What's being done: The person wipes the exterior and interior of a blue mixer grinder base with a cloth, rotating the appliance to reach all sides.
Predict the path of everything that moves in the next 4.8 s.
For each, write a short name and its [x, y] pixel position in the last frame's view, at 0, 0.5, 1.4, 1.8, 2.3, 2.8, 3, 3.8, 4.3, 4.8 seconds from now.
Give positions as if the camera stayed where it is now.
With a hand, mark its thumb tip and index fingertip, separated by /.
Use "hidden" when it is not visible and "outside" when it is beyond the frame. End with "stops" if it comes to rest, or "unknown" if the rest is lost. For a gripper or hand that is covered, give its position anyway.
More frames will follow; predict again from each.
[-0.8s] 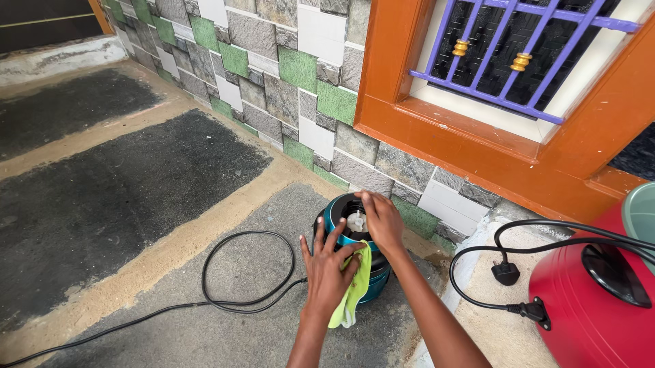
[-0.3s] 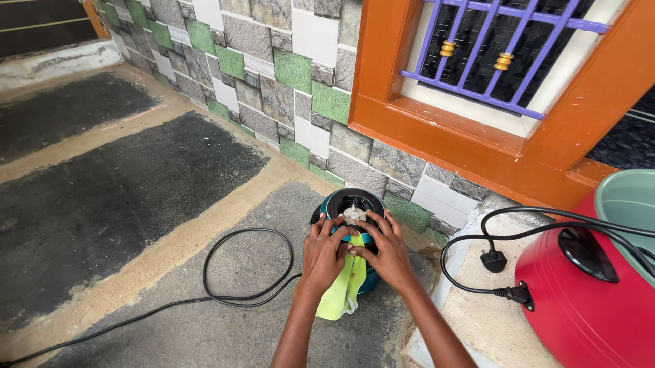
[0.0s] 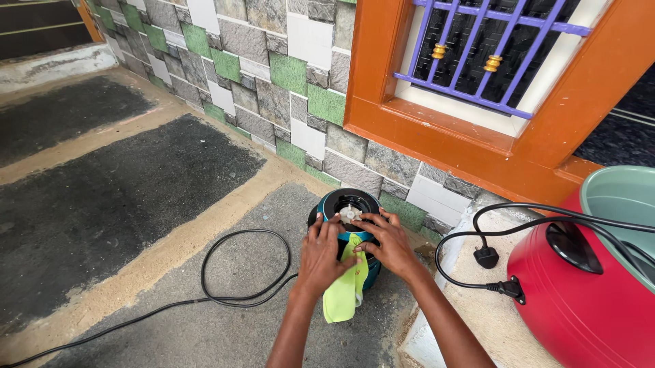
lime green cloth: [344, 284] [338, 277] [346, 277] [351, 266] [360, 260] [382, 254] [383, 247] [360, 265] [379, 269] [360, 287]
left hand: [355, 258]/[343, 232] [335, 242]/[332, 233] [350, 244]/[337, 219] [357, 246]/[340, 226] [368, 219]/[364, 218] [365, 216]/[359, 217] stops
right hand: [357, 250]/[353, 222] [356, 252]/[354, 220] [357, 248]/[364, 214] [339, 272]/[363, 254] [341, 261]/[364, 245] [381, 229]/[387, 216] [371, 244]/[385, 230] [347, 280]/[368, 249] [379, 261]/[388, 220] [316, 301]/[348, 273]

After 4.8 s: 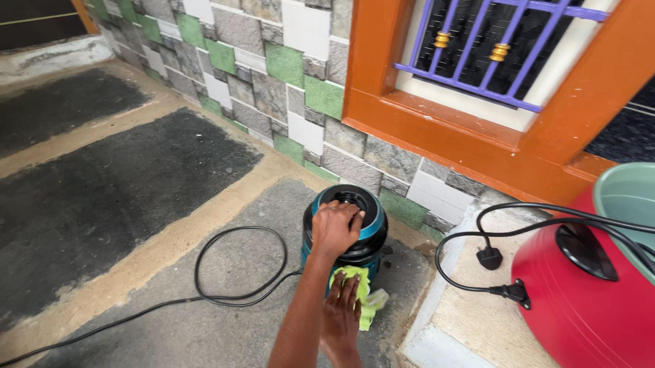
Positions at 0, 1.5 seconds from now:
lime green cloth: [357, 291] [380, 255]
right hand: [310, 305]/[345, 276] [383, 215]/[383, 201]

